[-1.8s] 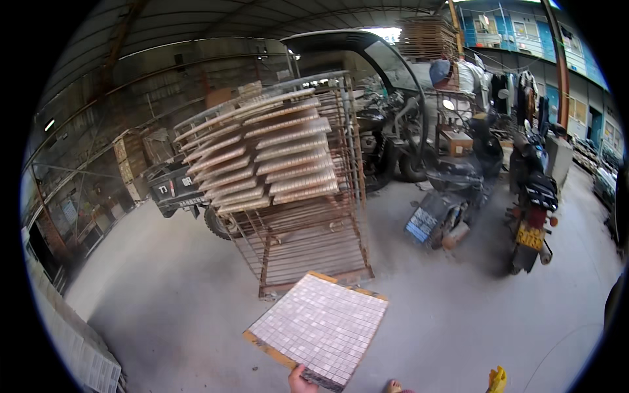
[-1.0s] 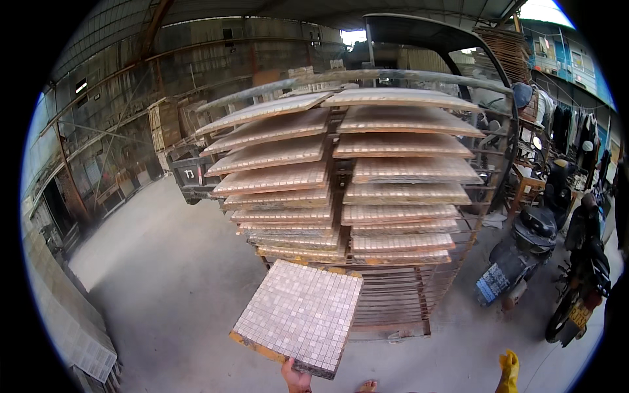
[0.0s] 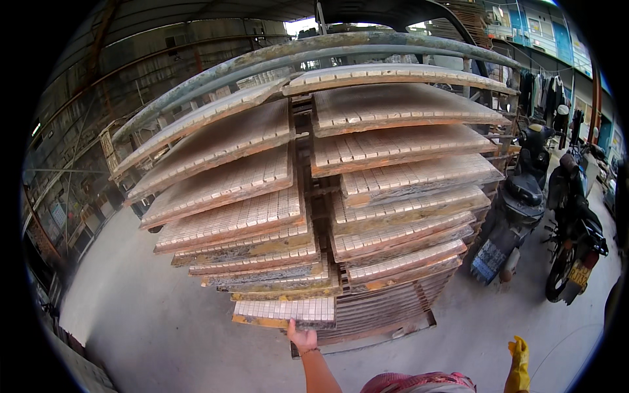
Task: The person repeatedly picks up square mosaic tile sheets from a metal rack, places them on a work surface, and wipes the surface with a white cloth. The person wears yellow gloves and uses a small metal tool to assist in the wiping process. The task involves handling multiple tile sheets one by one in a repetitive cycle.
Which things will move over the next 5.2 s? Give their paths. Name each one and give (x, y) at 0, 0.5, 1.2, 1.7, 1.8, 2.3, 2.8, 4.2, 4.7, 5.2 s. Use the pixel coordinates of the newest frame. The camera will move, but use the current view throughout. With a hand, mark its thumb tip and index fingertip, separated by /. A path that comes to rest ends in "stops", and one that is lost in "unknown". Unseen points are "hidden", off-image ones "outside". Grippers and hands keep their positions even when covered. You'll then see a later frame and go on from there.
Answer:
left hand: (291, 320)/(292, 310) (292, 309)/(298, 302) (286, 313)/(298, 298) outside outside unknown
right hand: (520, 340)/(517, 337) (513, 341)/(509, 339) outside unknown

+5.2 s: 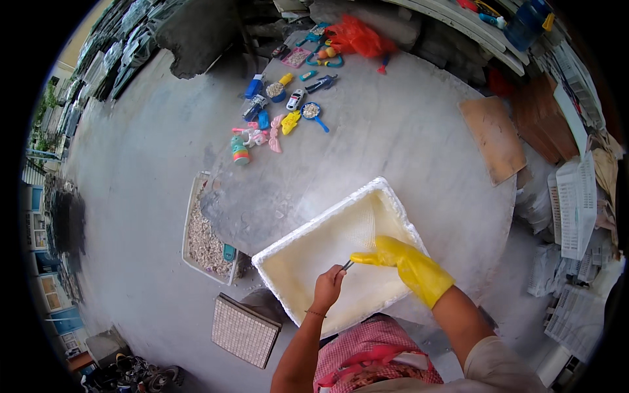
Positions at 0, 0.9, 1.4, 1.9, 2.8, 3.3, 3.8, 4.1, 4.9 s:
white mesh sheet: (360, 234) (258, 321) outside (213, 357) (245, 339) (246, 336) (246, 335) (246, 335) (238, 340)
small metal tweezers: (347, 266) (273, 366) (295, 387) outside (301, 390) (298, 387) (294, 385) (294, 385) (269, 368)
left hand: (342, 272)/(341, 273) (274, 372)/(279, 373) (297, 387)/(301, 386) outside (301, 392)/(307, 392) (298, 390)/(305, 390) (295, 388)/(301, 388) (295, 388)/(300, 387) (270, 371)/(274, 372)
right hand: (362, 245)/(359, 243) (261, 340)/(259, 322) outside/(139, 384) (200, 351)/(201, 347) (235, 328)/(238, 325) (239, 327)/(242, 323) (238, 326)/(244, 322) (238, 326)/(243, 322) (230, 337)/(234, 330)

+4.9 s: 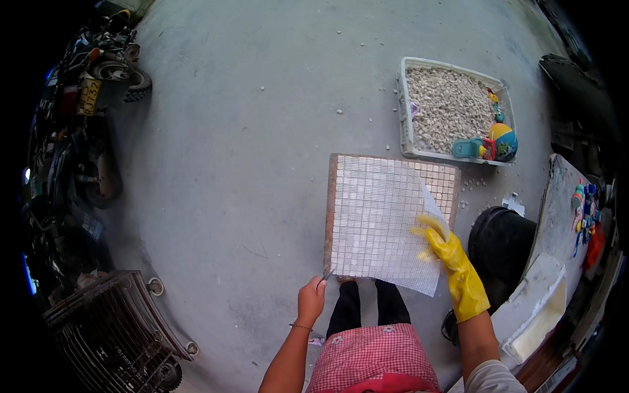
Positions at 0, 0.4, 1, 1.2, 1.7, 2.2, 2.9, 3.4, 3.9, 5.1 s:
small metal tweezers: (326, 276) (332, 258) (329, 255) (326, 255) (327, 256) (332, 257) (264, 286) (269, 286) (287, 295) (297, 306)
left hand: (325, 283)/(322, 284) (329, 263)/(324, 264) (324, 262)/(319, 264) (322, 261)/(317, 264) (322, 262)/(318, 263) (329, 263)/(333, 270) (260, 287)/(269, 290) (265, 289)/(274, 291) (283, 296)/(291, 299) (294, 303)/(301, 306)
right hand: (432, 231)/(422, 220) (444, 238)/(437, 226) (452, 242)/(460, 223) (371, 230)/(382, 197) (459, 183)/(473, 169) (322, 195)/(321, 170) (347, 263)/(334, 245) (353, 246)/(347, 231) (365, 312)/(352, 300) (434, 213)/(450, 190)

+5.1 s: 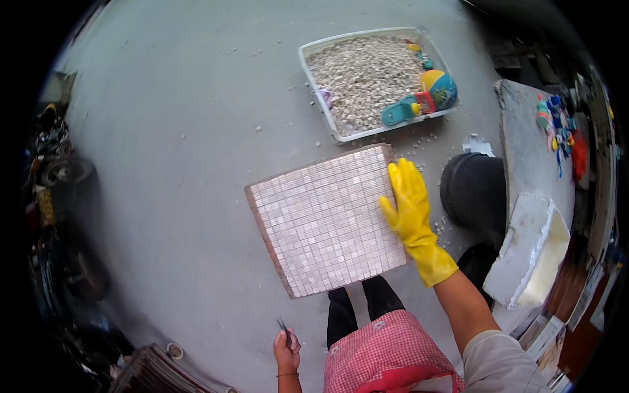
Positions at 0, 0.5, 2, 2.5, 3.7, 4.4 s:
small metal tweezers: (285, 330) (273, 303) (281, 342) (263, 343) (282, 298) (279, 297)
left hand: (281, 329)/(289, 329) (278, 295)/(283, 289) (277, 336)/(280, 327) (261, 333)/(263, 325) (287, 288)/(286, 277) (285, 287)/(285, 277)
right hand: (376, 202)/(385, 172) (338, 190)/(342, 159) (321, 290)/(303, 276) (278, 306)/(260, 292) (370, 172)/(366, 145) (348, 200)/(333, 173)

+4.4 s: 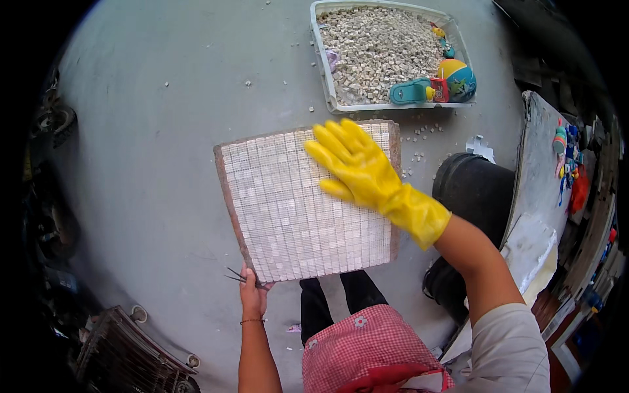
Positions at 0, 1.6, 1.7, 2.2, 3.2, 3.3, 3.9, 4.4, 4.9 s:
small metal tweezers: (242, 278) (246, 267) (247, 271) (247, 272) (248, 276) (249, 276) (250, 274) stops
right hand: (333, 182)/(320, 146) (246, 242)/(231, 218) (271, 179)/(262, 148) (225, 217)/(211, 188) (318, 188)/(314, 152) (326, 203)/(321, 170) (322, 161)/(327, 158) (318, 167)/(323, 163) (303, 186)/(313, 163)

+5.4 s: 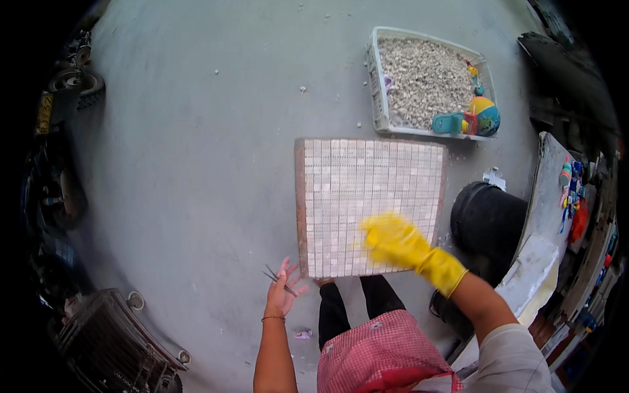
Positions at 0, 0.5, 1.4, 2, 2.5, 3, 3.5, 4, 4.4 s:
mosaic tile board with brown edges: (371, 208) (371, 208) (371, 208) (371, 208) (371, 206) (373, 211) (398, 229) (466, 231) (421, 278)
white mesh sheet: (372, 208) (372, 208) (372, 208) (372, 208) (373, 206) (374, 211) (401, 229) (415, 255) (427, 277)
small metal tweezers: (278, 280) (248, 294) (279, 244) (280, 230) (282, 234) (277, 246) hidden hidden hidden
left hand: (281, 270)/(285, 261) (247, 282)/(249, 274) (286, 240)/(284, 229) (286, 228)/(281, 230) (288, 229)/(283, 234) (290, 238)/(299, 240) (365, 290)/(365, 276) (482, 300)/(466, 267) (393, 388)/(399, 338)
right hand: (372, 243)/(367, 228) (298, 261)/(293, 242) (365, 264)/(372, 248) (386, 304)/(385, 292) (409, 284)/(402, 277) (436, 287)/(424, 285) (455, 291)/(447, 288) (467, 285)/(458, 287) (459, 293)/(452, 294)

